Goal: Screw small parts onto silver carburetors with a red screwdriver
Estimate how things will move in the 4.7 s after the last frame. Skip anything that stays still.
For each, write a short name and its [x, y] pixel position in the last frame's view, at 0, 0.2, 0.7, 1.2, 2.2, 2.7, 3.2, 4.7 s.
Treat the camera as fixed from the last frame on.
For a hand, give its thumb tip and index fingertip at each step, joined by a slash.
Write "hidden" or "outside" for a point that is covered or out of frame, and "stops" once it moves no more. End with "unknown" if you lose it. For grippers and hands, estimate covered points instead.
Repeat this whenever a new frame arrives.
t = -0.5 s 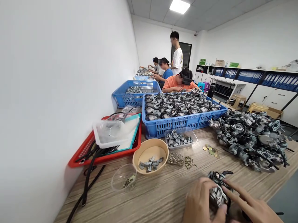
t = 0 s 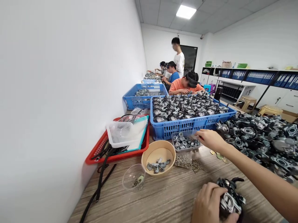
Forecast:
red-handled screwdriver: hidden hidden hidden [252, 176] [260, 215] outside [224, 153] [277, 176]
small silver metal cover: hidden hidden [195, 134] [228, 173] [232, 204] stops
left hand: [233, 218]/[227, 192] [232, 213]/[226, 192] [233, 217]/[227, 192] [228, 212]/[227, 192] stops
right hand: [196, 140]/[197, 137] [188, 140]/[188, 136] [190, 138]/[191, 134] [225, 168]/[225, 169] [235, 205]/[236, 207] [292, 165]/outside [227, 149]/[230, 146] [286, 170]/[297, 167]

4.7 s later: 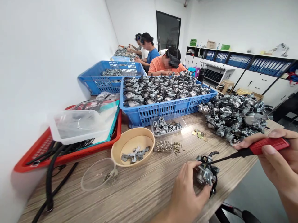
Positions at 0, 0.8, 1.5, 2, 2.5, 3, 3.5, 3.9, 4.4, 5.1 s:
red-handled screwdriver: [251, 151] [253, 154] [253, 154] [255, 159] [244, 166] [240, 166] [241, 171] [238, 166] [236, 165] [234, 163]
left hand: [204, 185]/[202, 165] [204, 184]/[206, 168] [204, 184]/[205, 168] [204, 185]/[207, 170] [205, 185]/[205, 166] [205, 186]/[205, 166] [205, 185]/[204, 167] [205, 186]/[204, 167] [206, 185]/[208, 169] [206, 187]/[208, 169]
right hand: [260, 144]/[271, 140] [260, 147]/[272, 145] [260, 147]/[272, 145] [260, 156]/[272, 152] [245, 168]/[243, 158] [249, 170]/[238, 163] [248, 172]/[242, 173] [247, 166]/[232, 155] [244, 164]/[230, 153] [239, 161]/[229, 154]

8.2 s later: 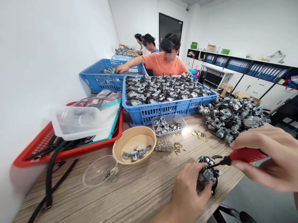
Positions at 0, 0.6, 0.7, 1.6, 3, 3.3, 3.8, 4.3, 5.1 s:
red-handled screwdriver: [234, 158] [234, 159] [228, 153] [207, 130] [284, 165] [283, 176] [275, 178] [269, 178] [267, 179]

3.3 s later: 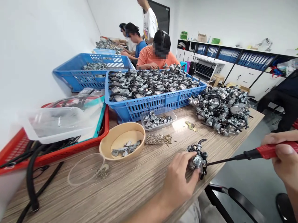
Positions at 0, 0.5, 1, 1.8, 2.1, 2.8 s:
red-handled screwdriver: [257, 153] [252, 155] [247, 156] stops
right hand: [271, 139]/[265, 143] [264, 144]/[260, 148] [260, 145]/[255, 149] [258, 145]/[254, 151] stops

